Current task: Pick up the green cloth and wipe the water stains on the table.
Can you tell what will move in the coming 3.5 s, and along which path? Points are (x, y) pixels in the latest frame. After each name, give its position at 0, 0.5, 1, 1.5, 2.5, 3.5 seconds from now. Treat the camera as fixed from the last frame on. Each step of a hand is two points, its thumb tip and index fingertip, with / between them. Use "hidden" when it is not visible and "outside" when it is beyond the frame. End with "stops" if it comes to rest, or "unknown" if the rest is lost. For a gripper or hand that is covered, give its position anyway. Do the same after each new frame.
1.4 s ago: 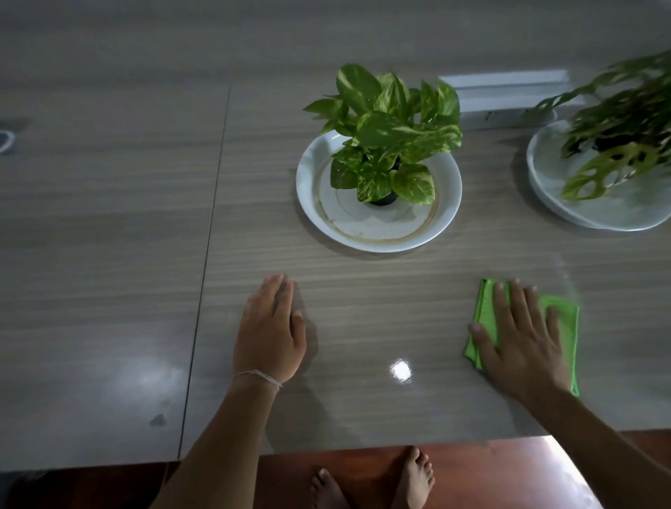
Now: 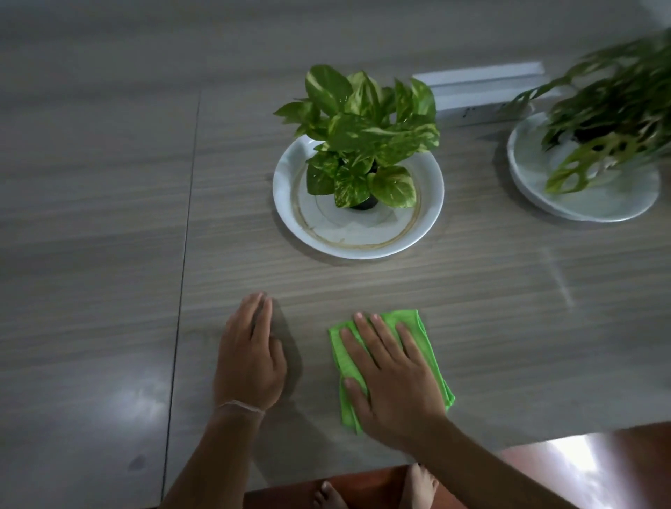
green cloth: (390, 367) (624, 316) (559, 312) (464, 321) (318, 335) (294, 315)
left hand: (269, 337)/(265, 302) (265, 335)/(262, 303) (271, 334)/(263, 303) (272, 338)/(264, 307) (229, 355)/(223, 326) (226, 372)/(218, 333)
right hand: (348, 379)/(347, 332) (583, 304)/(594, 275) (518, 295)/(541, 265) (420, 312)/(442, 274) (271, 348)/(278, 298) (249, 324)/(257, 280)

